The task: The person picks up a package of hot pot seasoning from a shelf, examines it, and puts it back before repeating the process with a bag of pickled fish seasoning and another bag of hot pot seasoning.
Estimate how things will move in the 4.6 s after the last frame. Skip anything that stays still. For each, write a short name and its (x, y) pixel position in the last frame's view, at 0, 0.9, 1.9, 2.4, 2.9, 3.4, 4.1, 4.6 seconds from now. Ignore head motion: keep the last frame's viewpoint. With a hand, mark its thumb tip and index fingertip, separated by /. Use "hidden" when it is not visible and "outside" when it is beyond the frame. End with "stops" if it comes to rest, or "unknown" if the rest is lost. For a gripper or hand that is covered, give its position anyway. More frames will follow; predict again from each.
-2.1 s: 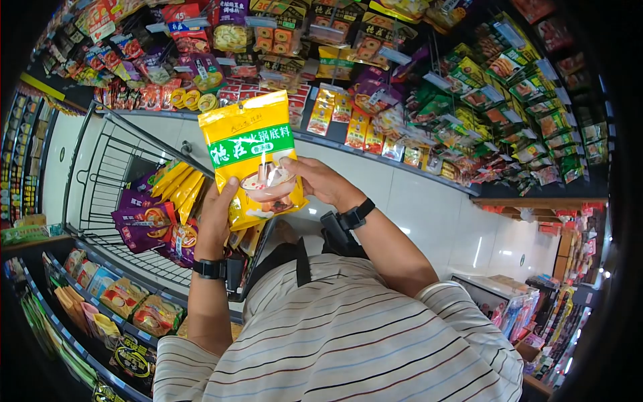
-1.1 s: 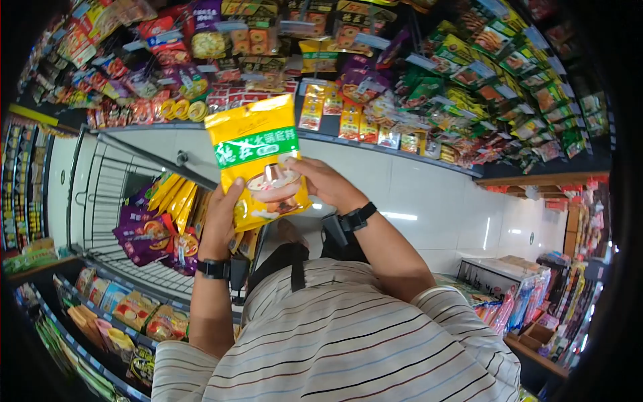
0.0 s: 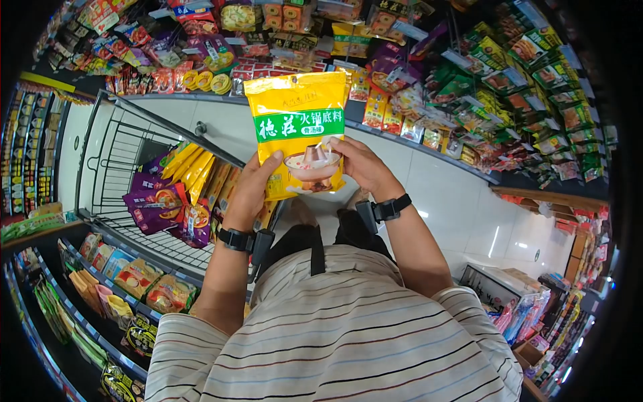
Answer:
yellow hot pot seasoning packet with green band: (299, 134) (271, 120) (322, 121) (376, 127) (380, 126) (375, 114) (349, 90) (344, 83)
left hand: (278, 154)/(286, 145) (264, 138)/(286, 128) (309, 139)/(334, 136) (351, 127)/(355, 125) (372, 131)/(366, 128) (365, 106)/(361, 112) (340, 84)/(338, 87) (335, 80)/(332, 78)
right hand: (334, 138)/(320, 136) (297, 181)/(284, 152) (359, 157)/(344, 143) (414, 117)/(400, 117) (406, 116)/(396, 113) (394, 105)/(386, 106) (366, 82)/(361, 84) (362, 76)/(358, 77)

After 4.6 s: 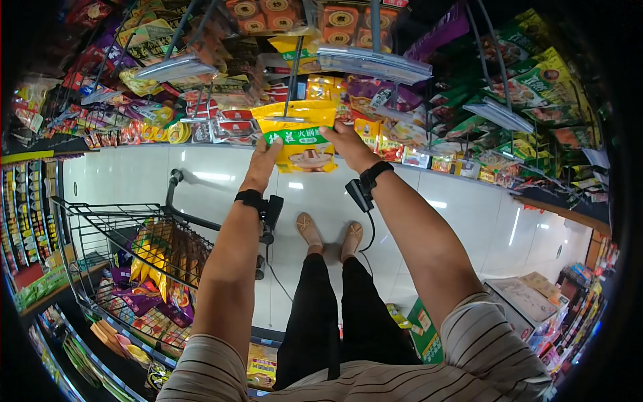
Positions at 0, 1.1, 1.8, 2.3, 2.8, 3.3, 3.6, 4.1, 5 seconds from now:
yellow hot pot seasoning packet with green band: (298, 137) (308, 92) (314, 61) stops
yellow hot pot seasoning packet with green band: (135, 263) (135, 263) (135, 263) (135, 263) (135, 263) (118, 271) (96, 321) (113, 339) (136, 337)
left hand: (280, 140)/(280, 133) (274, 166)/(273, 163) (290, 230)/(289, 223) (176, 300)/(181, 295) (129, 281)/(124, 275) (108, 283)/(107, 283) (86, 332)/(84, 330) (79, 344)/(78, 336) (128, 369)/(127, 346)
right hand: (320, 128)/(317, 125) (323, 85)/(322, 84) (321, 110)/(319, 110) (292, 252)/(291, 257) (205, 292)/(210, 292) (158, 314)/(165, 308) (124, 329)/(114, 296) (115, 354)/(119, 338) (152, 386)/(141, 352)

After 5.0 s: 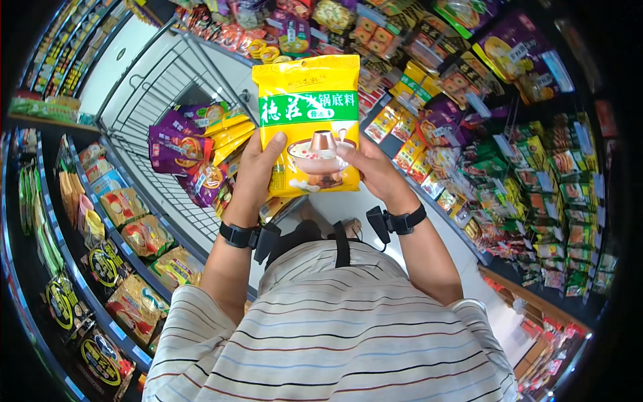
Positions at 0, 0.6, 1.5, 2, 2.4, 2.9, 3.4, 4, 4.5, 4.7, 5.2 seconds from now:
yellow hot pot seasoning packet with green band: (308, 123) (379, 127) (430, 153) (451, 162) (460, 166) (470, 177) (445, 183) (452, 186) (457, 182) (463, 188) (443, 181)
left hand: (283, 134)/(287, 123) (370, 154)/(359, 131) (427, 176)/(414, 156) (449, 190)/(436, 170) (456, 195)/(446, 172) (453, 191)/(439, 163) (439, 181)/(461, 197) (450, 191)/(466, 207) (444, 190)/(462, 198) (451, 208)/(465, 206) (423, 196)/(433, 189)
right hand: (341, 146)/(329, 127) (421, 159)/(407, 140) (457, 196)/(450, 167) (473, 209)/(470, 181) (481, 219)/(481, 190) (492, 252)/(494, 209) (440, 293)/(443, 269) (444, 294)/(443, 276) (466, 278)/(459, 263) (478, 271)/(469, 254) (481, 240)/(472, 216)

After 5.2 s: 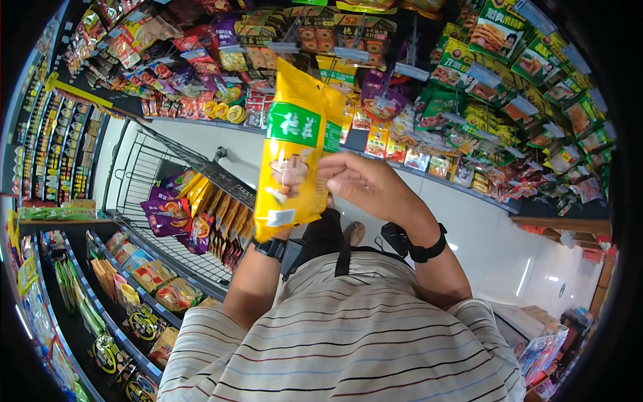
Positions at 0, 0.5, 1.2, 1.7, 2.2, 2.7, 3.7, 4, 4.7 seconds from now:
yellow hot pot seasoning packet with green band: (296, 149) (331, 139) (331, 136) (331, 127) (327, 111) (327, 109) (336, 81) stops
left hand: (285, 173)/(303, 161) (312, 144)/(315, 140) (315, 125)/(318, 134) (316, 118)/(321, 127) (314, 107)/(317, 112) (314, 100)/(316, 105) (306, 111)/(307, 118) (301, 126)/(301, 129) (217, 196)/(223, 199)
right hand: (333, 185)/(322, 165) (348, 138)/(343, 134) (348, 127)/(345, 128) (342, 117)/(339, 119) (338, 106)/(337, 105) (339, 107)/(338, 106) (346, 82)/(348, 83) (348, 99)/(348, 105) (305, 173)/(304, 180)

